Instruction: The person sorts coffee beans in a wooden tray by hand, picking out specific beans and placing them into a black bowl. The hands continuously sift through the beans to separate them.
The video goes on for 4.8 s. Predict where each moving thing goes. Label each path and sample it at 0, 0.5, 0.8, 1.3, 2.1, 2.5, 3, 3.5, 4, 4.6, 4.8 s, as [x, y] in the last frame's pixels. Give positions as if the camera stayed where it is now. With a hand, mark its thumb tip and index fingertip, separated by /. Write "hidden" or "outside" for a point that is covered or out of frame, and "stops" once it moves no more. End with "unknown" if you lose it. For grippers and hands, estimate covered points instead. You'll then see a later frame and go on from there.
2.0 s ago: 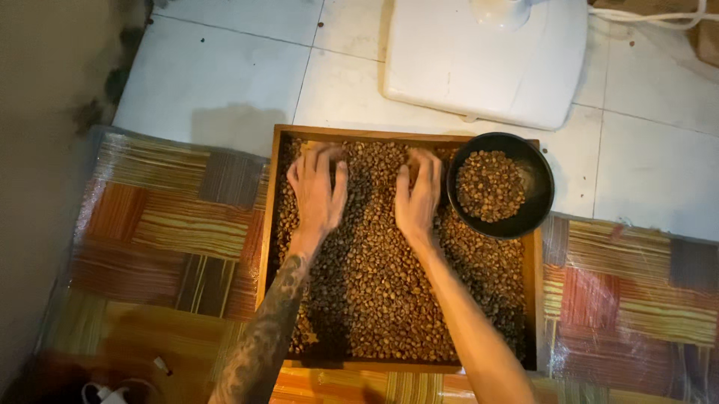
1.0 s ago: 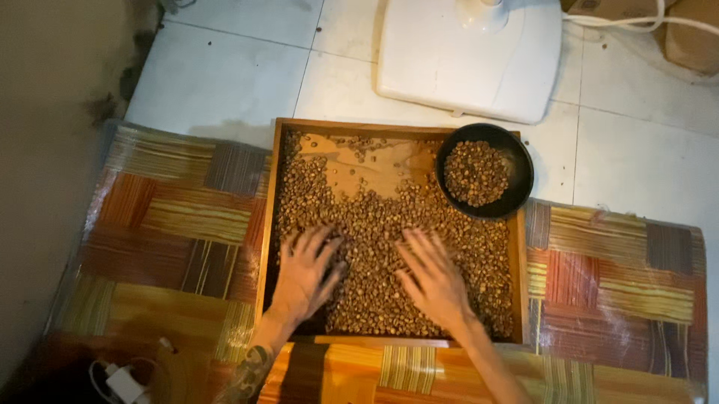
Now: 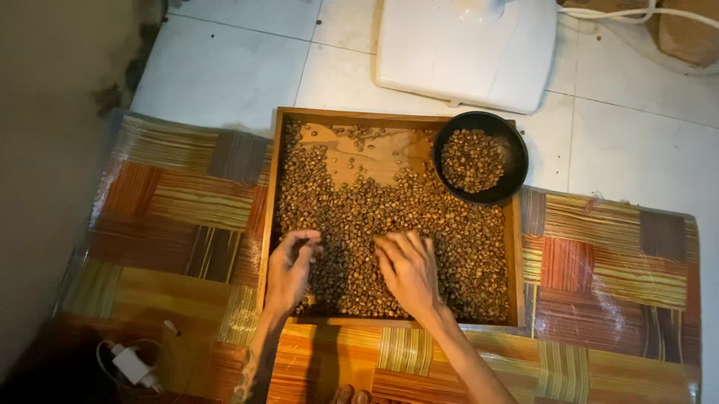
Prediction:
left hand: [308, 245]/[318, 237] [349, 250]/[351, 240] [358, 247]/[358, 237] [333, 232]/[329, 226] [368, 264]/[370, 252] [351, 251]/[340, 240] [392, 217]/[392, 218] [341, 228]/[354, 233] [348, 234]/[345, 230] [345, 259]/[341, 248] [339, 255]/[336, 246]
right hand: [375, 251]/[373, 242] [421, 249]/[417, 237] [379, 241]/[379, 238] [414, 252]/[411, 245] [404, 250]/[400, 246] [418, 231]/[412, 231] [445, 223]/[436, 231] [415, 224]/[416, 225] [403, 226]/[406, 231] [408, 245]/[407, 236] [371, 237]/[366, 228]

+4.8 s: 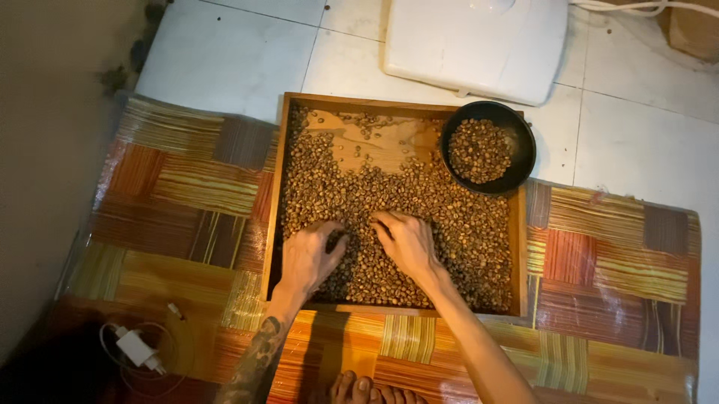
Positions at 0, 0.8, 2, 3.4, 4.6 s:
left hand: [345, 240]/[342, 231] [361, 226]/[353, 234] [365, 235]/[364, 224] [366, 242]/[358, 252] [366, 243]/[364, 237]
right hand: [377, 223]/[372, 214] [396, 231]/[393, 229] [389, 234]/[390, 236] [410, 226]/[412, 234] [383, 244]/[377, 237]

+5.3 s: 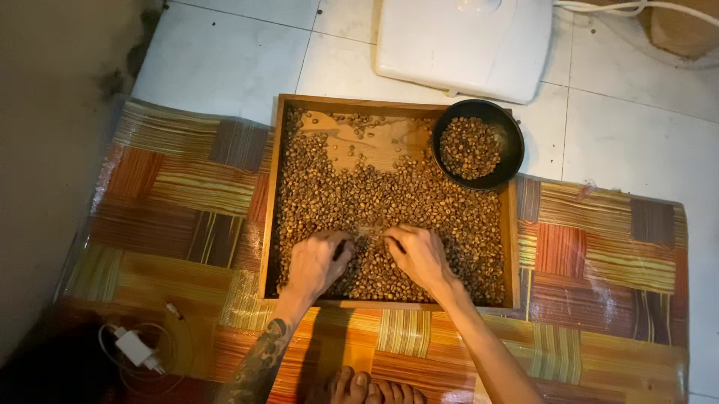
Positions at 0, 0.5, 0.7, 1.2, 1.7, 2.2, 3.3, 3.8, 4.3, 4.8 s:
left hand: [351, 249]/[347, 247] [373, 241]/[361, 244] [366, 232]/[358, 234] [338, 230]/[350, 237] [347, 221]/[339, 198] [411, 226]/[391, 186] [315, 184]/[316, 174] [303, 206]/[311, 200] [344, 231]/[340, 224] [349, 238]/[347, 235]
right hand: [388, 241]/[383, 239] [387, 234]/[390, 240] [380, 236]/[384, 241] [387, 240]/[381, 237] [503, 158]/[487, 148] [469, 230]/[475, 213] [394, 233]/[404, 200] [339, 259]/[334, 227] [420, 222]/[420, 202] [362, 243]/[363, 241]

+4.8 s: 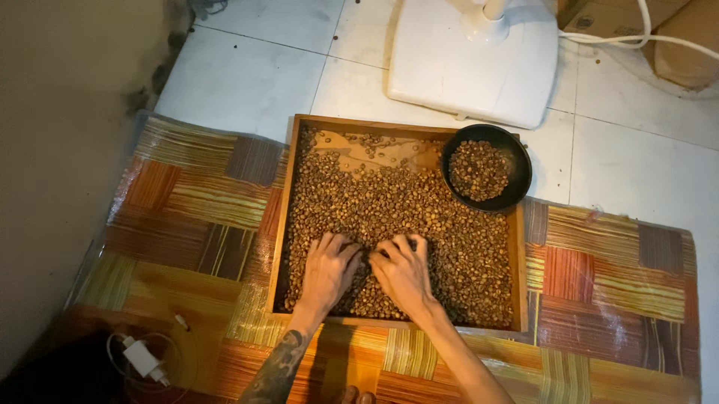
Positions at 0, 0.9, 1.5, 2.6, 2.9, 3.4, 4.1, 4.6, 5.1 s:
left hand: [358, 255]/[356, 252] [338, 253]/[340, 241] [362, 262]/[362, 257] [358, 258]/[352, 257] [371, 261]/[368, 252] [430, 296]/[431, 274] [361, 214]/[350, 186] [397, 263]/[398, 256] [394, 249]/[391, 246]
right hand: [371, 261]/[372, 259] [377, 256]/[374, 266] [404, 263]/[402, 259] [420, 253]/[411, 249] [415, 253]/[398, 250] [530, 182]/[507, 176] [435, 258]/[435, 248] [431, 258]/[432, 257] [416, 237]/[421, 246]

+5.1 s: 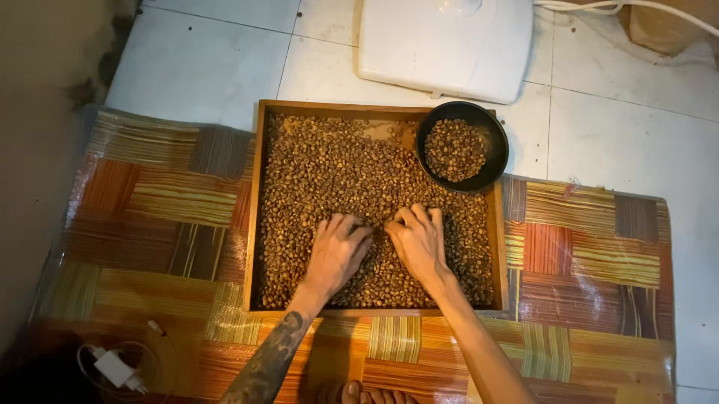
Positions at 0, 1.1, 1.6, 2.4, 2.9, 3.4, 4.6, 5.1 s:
left hand: [371, 238]/[368, 235] [326, 220]/[329, 247] [388, 239]/[386, 235] [330, 231]/[331, 226] [349, 226]/[348, 219] [354, 230]/[355, 221] [365, 208]/[363, 201] [364, 211]/[365, 204]
right hand: [394, 224]/[399, 232] [396, 204]/[392, 202] [406, 225]/[389, 224] [405, 220]/[406, 220] [392, 216]/[387, 212] [371, 228]/[366, 224] [383, 211]/[378, 206] [397, 223]/[393, 227]

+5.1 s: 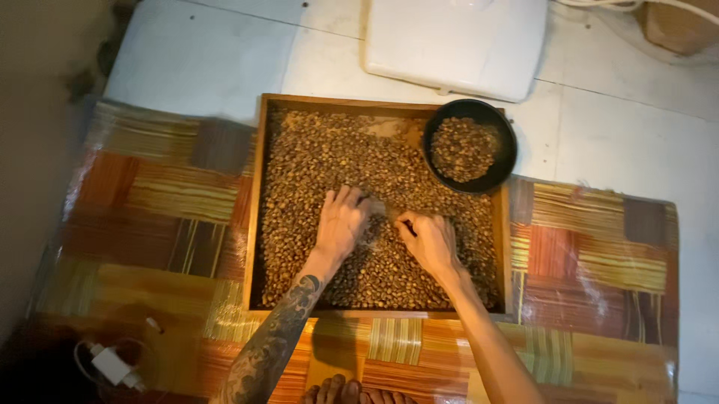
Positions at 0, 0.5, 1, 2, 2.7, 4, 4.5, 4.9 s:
left hand: [368, 209]/[369, 202] [378, 245]/[365, 218] [333, 236]/[302, 199] [314, 250]/[297, 216] [375, 190]/[355, 148] [318, 160]/[327, 145] [325, 158]/[327, 154] [315, 161]/[313, 150]
right hand: [402, 223]/[398, 228] [439, 215]/[434, 213] [481, 201]/[490, 170] [327, 267]/[352, 208] [408, 253]/[418, 217] [407, 260]/[425, 223] stops

